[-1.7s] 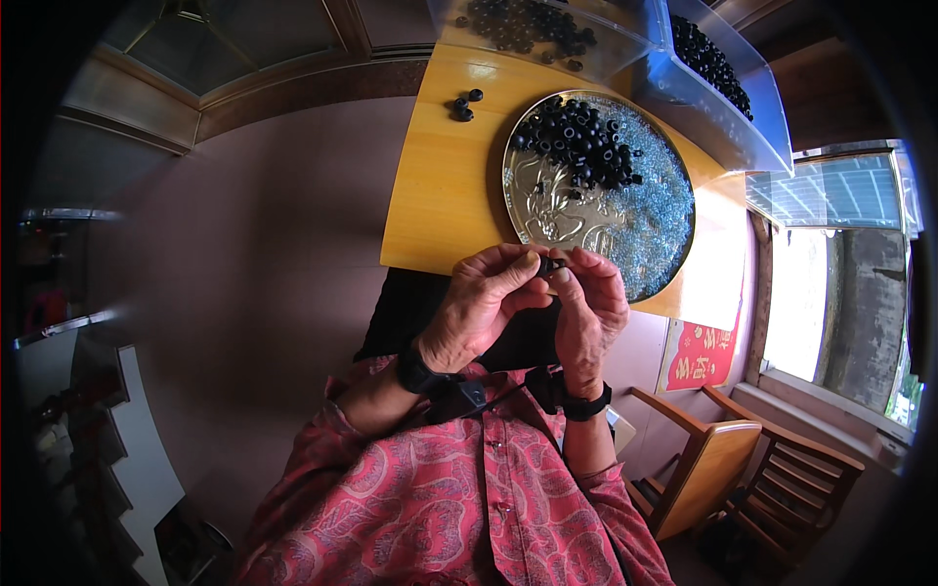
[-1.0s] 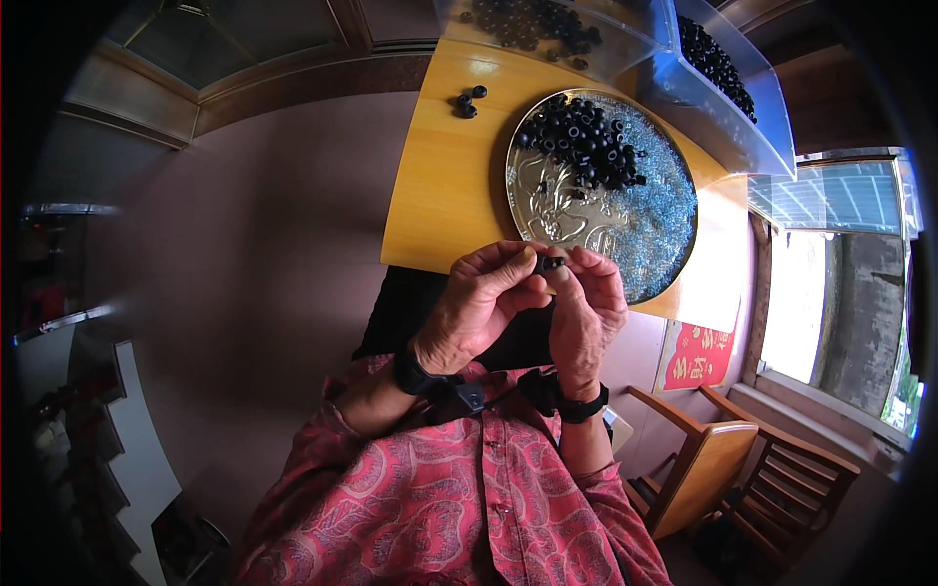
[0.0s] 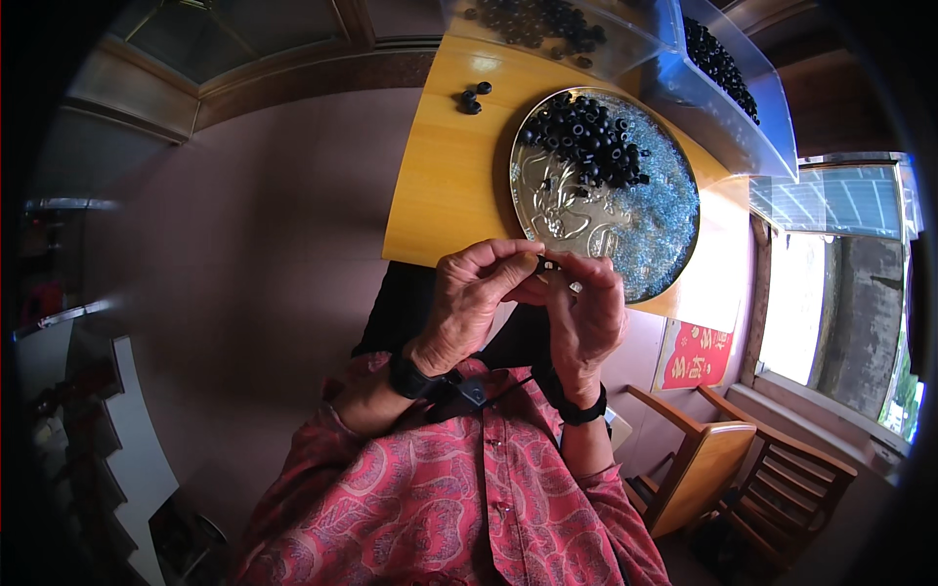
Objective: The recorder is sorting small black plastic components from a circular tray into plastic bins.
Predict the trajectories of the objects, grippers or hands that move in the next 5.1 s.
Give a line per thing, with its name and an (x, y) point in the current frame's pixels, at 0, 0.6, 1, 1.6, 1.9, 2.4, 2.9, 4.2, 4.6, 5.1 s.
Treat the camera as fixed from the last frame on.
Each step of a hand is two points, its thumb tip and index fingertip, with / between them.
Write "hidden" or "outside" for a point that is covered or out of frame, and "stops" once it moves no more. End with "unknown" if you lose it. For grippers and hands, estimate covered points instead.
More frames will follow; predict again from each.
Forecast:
black plastic cap: (542, 265) hidden hidden (530, 264) (529, 263) (528, 262) (525, 247) hidden hidden hidden
left hand: (527, 259)/(541, 246) (533, 267)/(535, 250) (529, 265)/(536, 249) (513, 261)/(540, 241) (516, 262)/(541, 241) (514, 254)/(536, 245) (510, 233)/(533, 225) (539, 153)/(558, 135) (533, 194)/(555, 184) (512, 191)/(524, 181)
right hand: (556, 275)/(574, 258) (538, 286)/(591, 239) (538, 293)/(593, 245) (574, 282)/(569, 251) (553, 291)/(548, 245) (487, 286)/(518, 240) (490, 289)/(529, 227) (546, 274)/(560, 258) (559, 276)/(572, 262) (578, 281)/(588, 268)

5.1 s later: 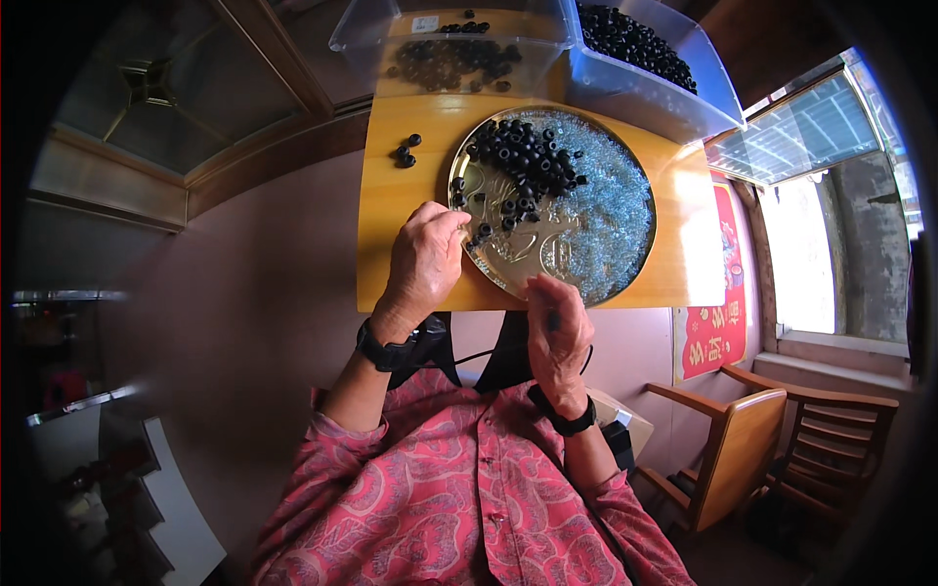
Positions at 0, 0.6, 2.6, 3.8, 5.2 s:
black plastic cap: (484, 230) hidden (495, 292) (461, 285) (499, 268)
left hand: (456, 228)/(464, 216) (492, 237)/(490, 224) (483, 283)/(498, 281) (448, 276)/(468, 273) (485, 277)/(499, 262)
right hand: (537, 295)/(542, 280) (561, 295)/(567, 285) (507, 302)/(514, 294) (489, 274)/(490, 264) (514, 273)/(507, 262)

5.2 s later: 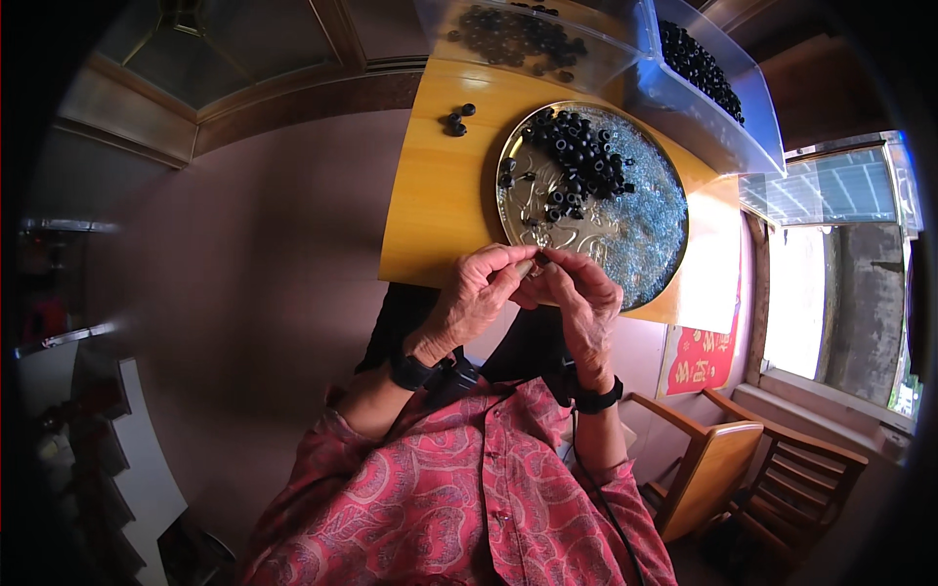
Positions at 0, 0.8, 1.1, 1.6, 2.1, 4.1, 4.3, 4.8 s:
black plastic cap: (539, 259) hidden hidden hidden (504, 262) (545, 289) stops
small black plastic insert: hidden hidden hidden hidden (528, 252) hidden (559, 289) (565, 289)
left hand: (523, 265)/(537, 253) (490, 243)/(503, 228) (484, 246)/(496, 231) (481, 251)/(494, 235) (497, 259)/(510, 242) (529, 284)/(547, 271) stops
right hand: (554, 267)/(547, 255) (575, 270)/(573, 261) (558, 263)/(559, 249) (518, 244)/(533, 220) (537, 265)/(544, 241) unknown

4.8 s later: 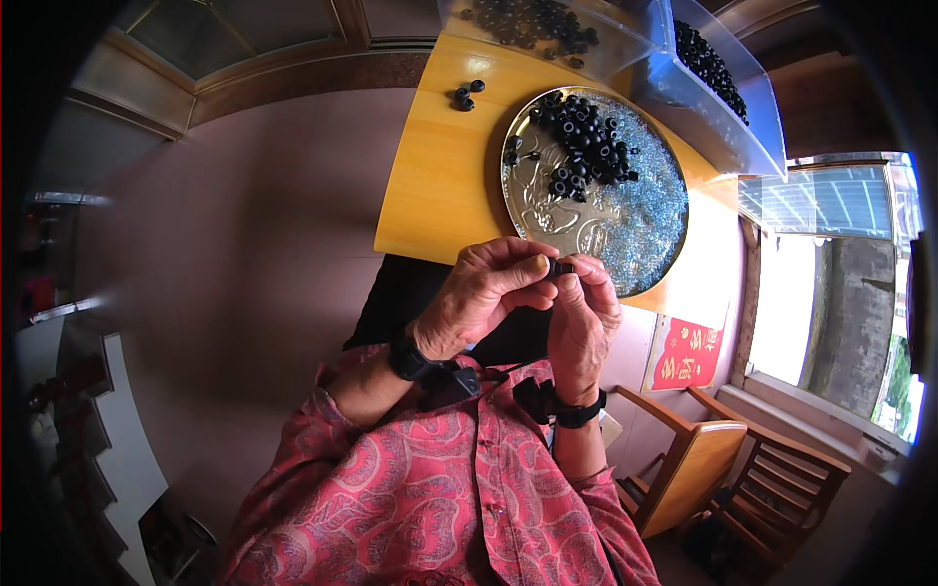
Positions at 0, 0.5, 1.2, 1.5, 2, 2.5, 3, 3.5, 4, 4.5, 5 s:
black plastic cap: (553, 268) (552, 267) (551, 275) (549, 277) (544, 273) (536, 270) (526, 268) (531, 269) (527, 247) outside hidden
left hand: (536, 260)/(551, 251) (534, 256)/(551, 250) (536, 270)/(551, 258) (533, 270)/(550, 259) (531, 268)/(543, 262) (534, 276)/(535, 261) (519, 262)/(536, 255) (519, 271)/(538, 260) (508, 232)/(539, 231) outside (542, 121)/(541, 122)
right hand: (561, 281)/(571, 268) (563, 278)/(571, 265) (561, 284)/(571, 274) (556, 288)/(566, 276) (548, 285)/(558, 272) (531, 287)/(541, 273) (541, 285)/(548, 265) (503, 274)/(520, 238) (493, 283)/(537, 230) (529, 278)/(550, 247) (542, 272)/(552, 258)

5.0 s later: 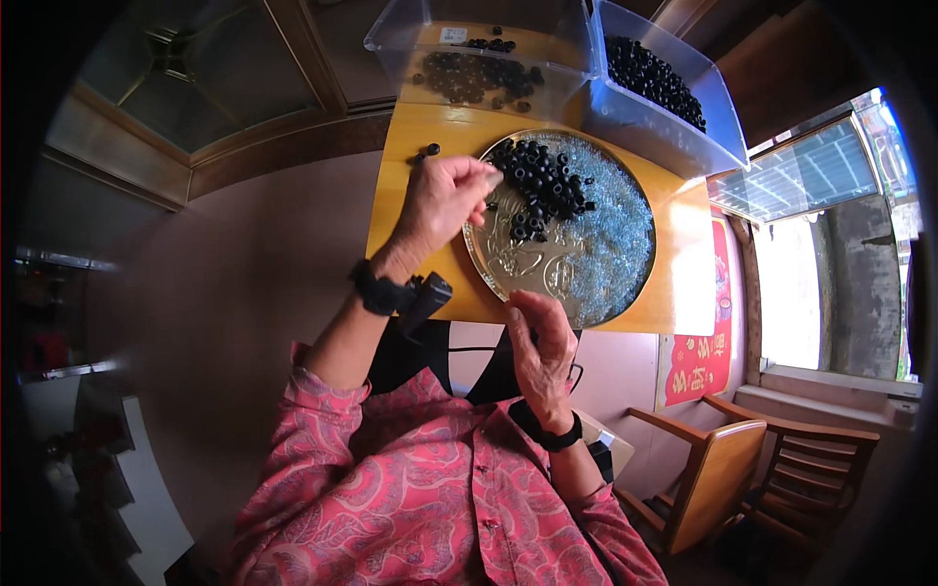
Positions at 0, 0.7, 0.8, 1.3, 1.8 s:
black plastic cap: (517, 233) hidden hidden hidden (496, 292)
left hand: (491, 173)/(492, 173) (522, 241)/(517, 232) (522, 243)/(515, 235) (513, 266)/(514, 258) (484, 289)/(501, 276)
right hand: (513, 313)/(520, 299) (546, 304)/(551, 297) (557, 302)/(561, 293) (570, 284)/(573, 275) (562, 280)/(567, 277)

